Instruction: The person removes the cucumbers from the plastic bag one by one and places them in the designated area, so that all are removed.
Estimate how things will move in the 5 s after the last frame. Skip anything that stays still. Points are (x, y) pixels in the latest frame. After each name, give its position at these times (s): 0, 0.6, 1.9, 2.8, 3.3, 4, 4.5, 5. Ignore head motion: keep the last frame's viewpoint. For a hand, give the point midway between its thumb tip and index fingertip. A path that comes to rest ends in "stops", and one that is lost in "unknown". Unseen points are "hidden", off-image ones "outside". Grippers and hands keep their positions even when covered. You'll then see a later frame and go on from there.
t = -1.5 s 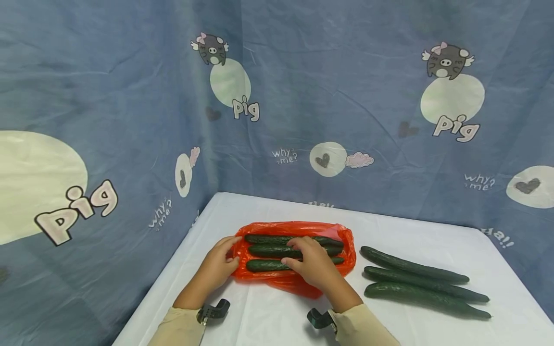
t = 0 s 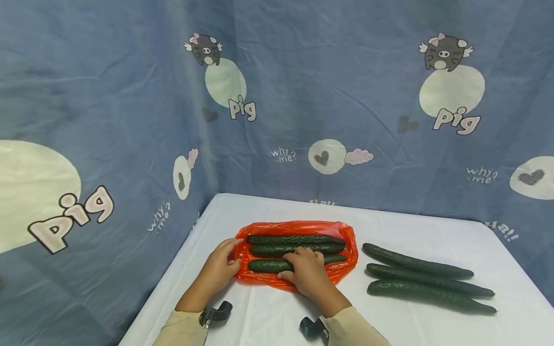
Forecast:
green cucumber: (296, 264) (298, 259) (306, 255) (343, 265) (360, 274) (390, 288) (408, 301) (419, 306)
right hand: (271, 265) (272, 262) (282, 255) (314, 263) (331, 270) (356, 279) (371, 294) (382, 300)

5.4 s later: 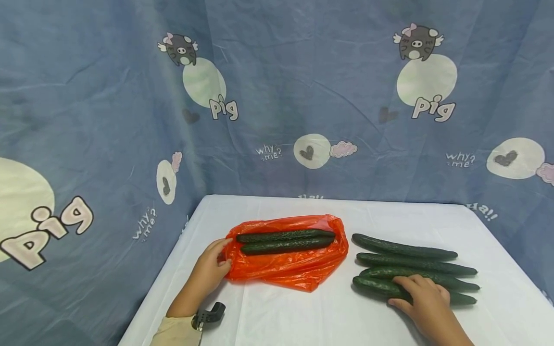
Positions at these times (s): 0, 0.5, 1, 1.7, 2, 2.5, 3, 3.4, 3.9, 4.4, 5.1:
right hand: (380, 290) (382, 293) (379, 289) (362, 284) (349, 275) (327, 260) (304, 247) (288, 243) (275, 243) (268, 246) (269, 249)

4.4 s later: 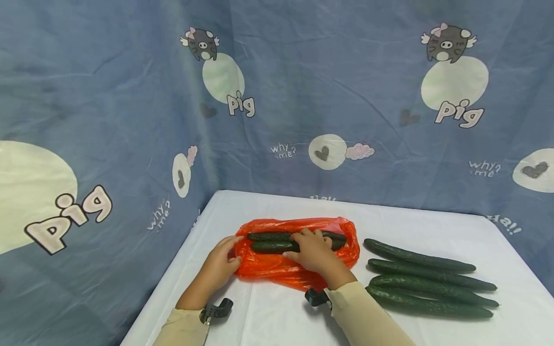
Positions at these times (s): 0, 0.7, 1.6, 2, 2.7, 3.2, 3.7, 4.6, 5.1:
green cucumber: (299, 245) (298, 247) (299, 248) (298, 246) (297, 245) (301, 249) (326, 260) (359, 277) (375, 288)
right hand: (278, 245) (278, 248) (279, 250) (279, 248) (275, 247) (282, 251) (305, 260) (336, 277) (350, 287)

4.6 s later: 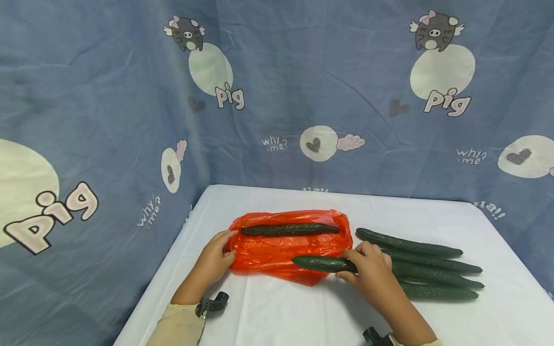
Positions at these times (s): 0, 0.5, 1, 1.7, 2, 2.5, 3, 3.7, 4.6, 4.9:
green cucumber: (351, 266) (367, 277) (384, 288) (413, 303) (421, 307) stops
right hand: (329, 267) (343, 277) (357, 288) (384, 301) (393, 303) (396, 304) (395, 303) (369, 282) (326, 245) (314, 235)

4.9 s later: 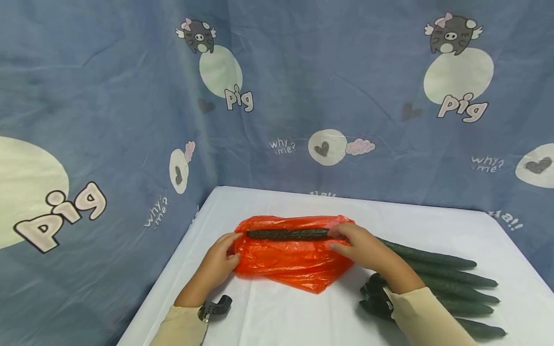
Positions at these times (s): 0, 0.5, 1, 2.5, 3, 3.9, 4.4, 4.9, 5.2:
green cucumber: (296, 235) (296, 235) (296, 235) (296, 232) (295, 231) (297, 231) (294, 234) (285, 236) (287, 238)
right hand: (321, 241) (307, 235) (290, 232) (268, 235) (269, 239) (271, 239) (270, 239) (265, 239) (266, 242)

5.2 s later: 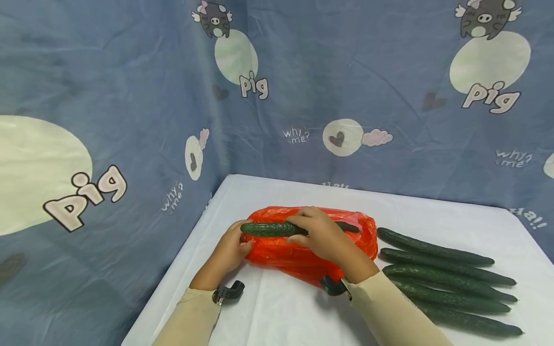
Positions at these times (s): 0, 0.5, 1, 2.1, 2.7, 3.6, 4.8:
green cucumber: (300, 229) (321, 245) (346, 259) (399, 289) (424, 306) (454, 330) (461, 338)
right hand: (279, 232) (296, 247) (320, 260) (368, 285) (391, 300) (413, 323) (414, 328)

